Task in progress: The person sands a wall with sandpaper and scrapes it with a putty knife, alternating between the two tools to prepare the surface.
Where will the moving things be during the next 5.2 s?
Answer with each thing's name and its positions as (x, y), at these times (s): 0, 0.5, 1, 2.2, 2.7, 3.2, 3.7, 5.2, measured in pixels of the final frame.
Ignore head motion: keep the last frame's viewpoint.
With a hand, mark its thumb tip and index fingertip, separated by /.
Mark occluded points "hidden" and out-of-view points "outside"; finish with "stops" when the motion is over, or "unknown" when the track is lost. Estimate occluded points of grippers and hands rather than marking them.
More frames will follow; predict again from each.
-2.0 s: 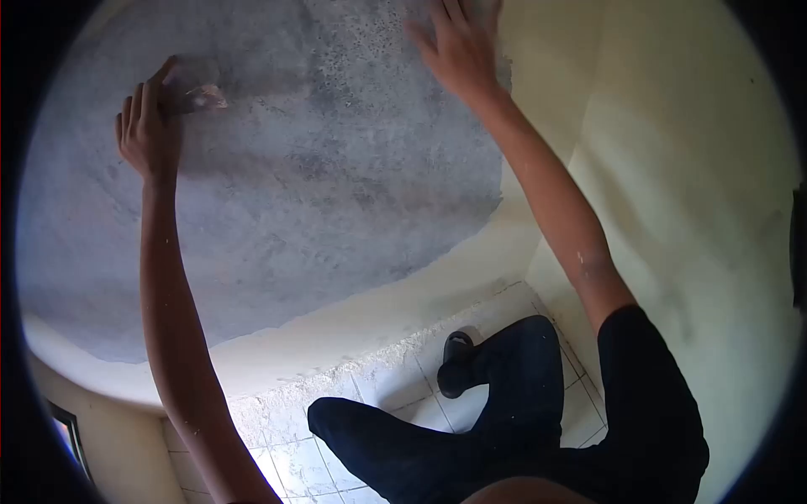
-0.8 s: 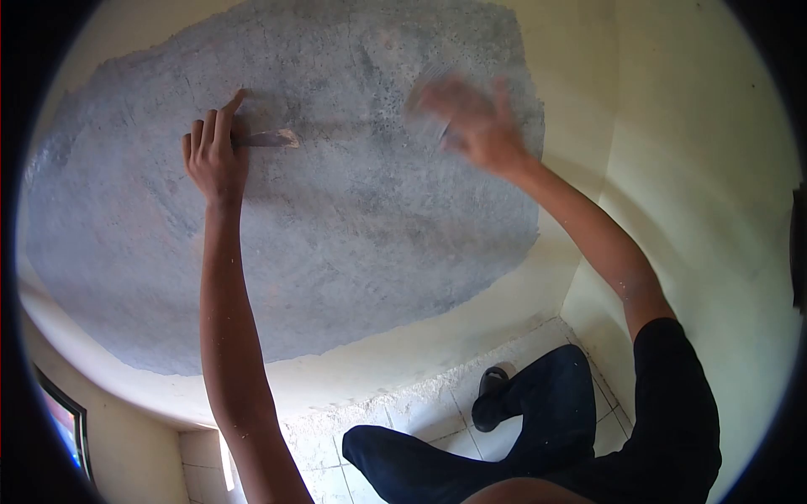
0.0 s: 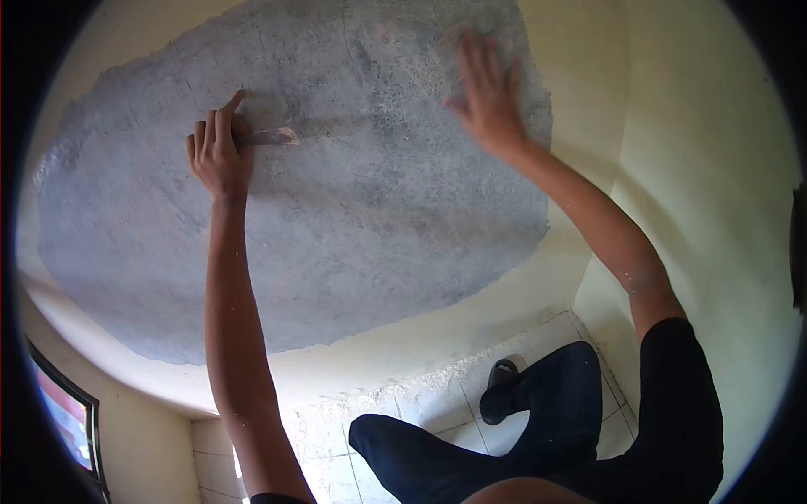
folded sandpaper: (477, 53) (486, 41) (446, 84) (451, 86) (489, 62) (460, 86) (397, 97) (371, 23)
right hand: (435, 110)/(444, 52) (471, 94)/(466, 42) (441, 132)/(437, 86) (446, 129)/(461, 68) (454, 111)/(465, 55) (424, 140)/(449, 87) (387, 152)/(398, 89) (365, 87)/(364, 29)

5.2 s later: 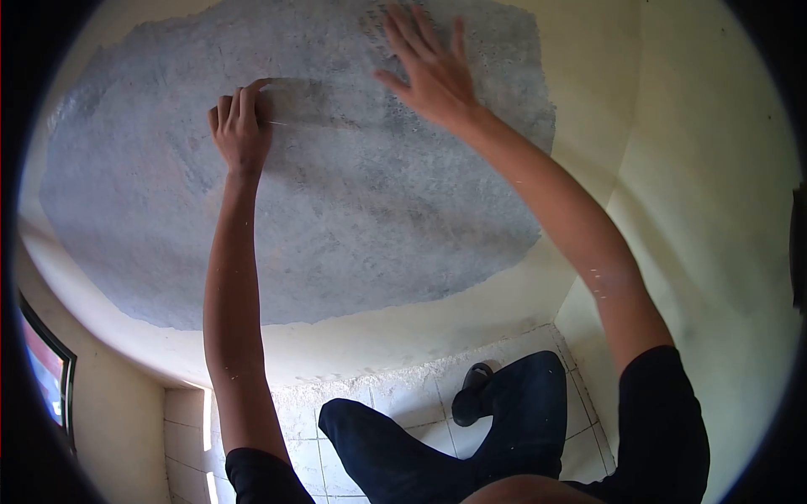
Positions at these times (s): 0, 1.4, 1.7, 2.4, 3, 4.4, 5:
metal putty knife: (270, 122) hidden hidden (396, 329) (390, 324) (364, 325) (349, 318)
folded sandpaper: (398, 23) hidden (483, 246) (483, 247) (478, 248) (501, 40) (500, 53)

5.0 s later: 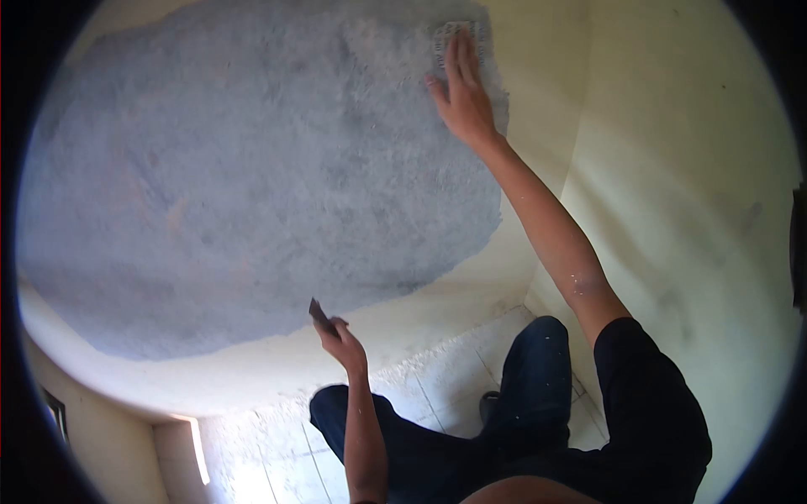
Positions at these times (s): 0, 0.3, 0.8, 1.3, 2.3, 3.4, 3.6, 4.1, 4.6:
metal putty knife: (325, 323) (342, 310) (330, 313) (326, 319) (343, 314) stops
folded sandpaper: (455, 45) (462, 178) (451, 160) (454, 90) (450, 135) (451, 111) (444, 117) (464, 106) (463, 122)
right hand: (431, 82)/(456, 43) (447, 206)/(454, 171) (425, 189)/(442, 153) (422, 115)/(451, 81) (429, 173)/(449, 132) (430, 155)/(436, 109) (435, 158)/(438, 111) (446, 138)/(459, 98) (443, 170)/(444, 128)

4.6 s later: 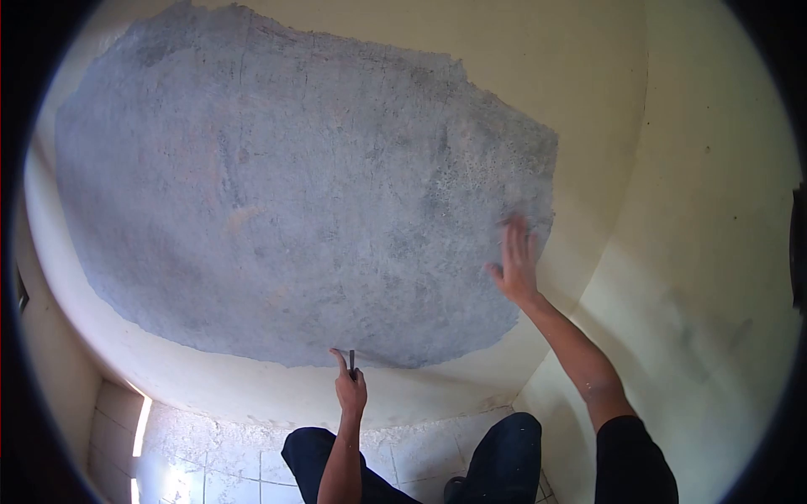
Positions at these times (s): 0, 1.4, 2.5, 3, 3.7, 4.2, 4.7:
metal putty knife: (352, 365) (350, 364) (365, 380) (361, 373) (308, 385) (352, 432) (374, 441)
folded sandpaper: (514, 231) (468, 251) (507, 252) (411, 300) (382, 333) (382, 404) (391, 406)
left hand: (356, 373)/(330, 349) (354, 369)/(332, 345) (373, 372)/(373, 363) (371, 370)/(372, 358) (314, 385)/(291, 357) (356, 416)/(349, 387) (372, 412)/(392, 416)
right hand: (486, 267)/(498, 231) (469, 285)/(470, 251) (497, 294)/(499, 259) (420, 314)/(406, 307) (398, 328)/(393, 314) (398, 406)/(392, 393) (404, 408)/(400, 397)

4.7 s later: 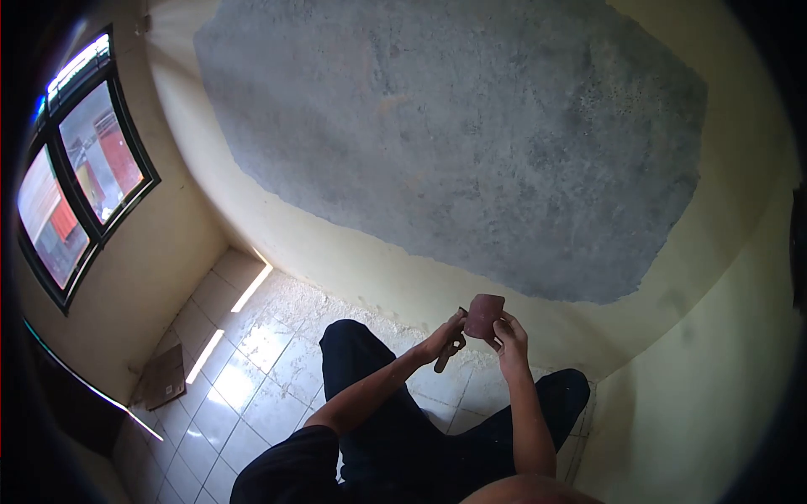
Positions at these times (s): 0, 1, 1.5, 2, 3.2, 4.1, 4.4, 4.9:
metal putty knife: (451, 343) (474, 326) (489, 324) (492, 328) (492, 333) (485, 331) stops
folded sandpaper: (484, 316) (383, 289) (356, 94) (368, 95) (385, 96) (398, 104) (377, 104) (406, 112)
left hand: (463, 313)/(480, 328) (382, 290)/(388, 289) (376, 94)/(348, 83) (395, 74)/(351, 87) (415, 94)/(370, 88) (429, 120)/(398, 90) (418, 108)/(384, 91) (420, 111)/(391, 85)
right hand: (495, 323)/(496, 312) (476, 337)/(471, 329) (489, 336)/(485, 328) (491, 339)/(486, 333) (490, 345)/(487, 340) stops

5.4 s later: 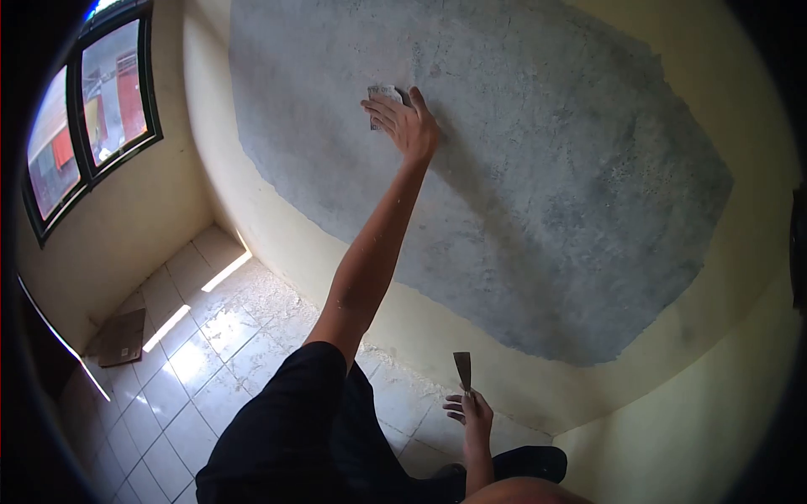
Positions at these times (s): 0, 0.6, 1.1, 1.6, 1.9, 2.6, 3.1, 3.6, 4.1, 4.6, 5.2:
metal putty knife: (467, 383) (482, 386) (463, 383) (456, 386) (456, 380) (464, 378) (464, 376) (468, 377) (479, 376) (492, 384) (498, 389)
folded sandpaper: (387, 107) (442, 157) (395, 117) (408, 121) (380, 107) (414, 134) (387, 88) (400, 104) (412, 143) (303, 388) (305, 196)
left hand: (424, 99)/(382, 101) (474, 182)/(438, 147) (441, 125)/(392, 110) (450, 132)/(401, 112) (420, 109)/(378, 105) (448, 150)/(398, 126) (433, 94)/(382, 89) (441, 105)/(387, 101) (447, 165)/(405, 143) (301, 377)/(303, 378) (309, 207)/(304, 184)
right hand: (469, 396)/(464, 389) (483, 398)/(477, 389) (464, 398)/(459, 392) (455, 399)/(453, 392) (456, 396)/(453, 389) (465, 392)/(460, 384) (463, 392)/(459, 384) (469, 395)/(464, 385) (481, 393)/(475, 382) (486, 402)/(488, 389) (491, 401)/(498, 388)

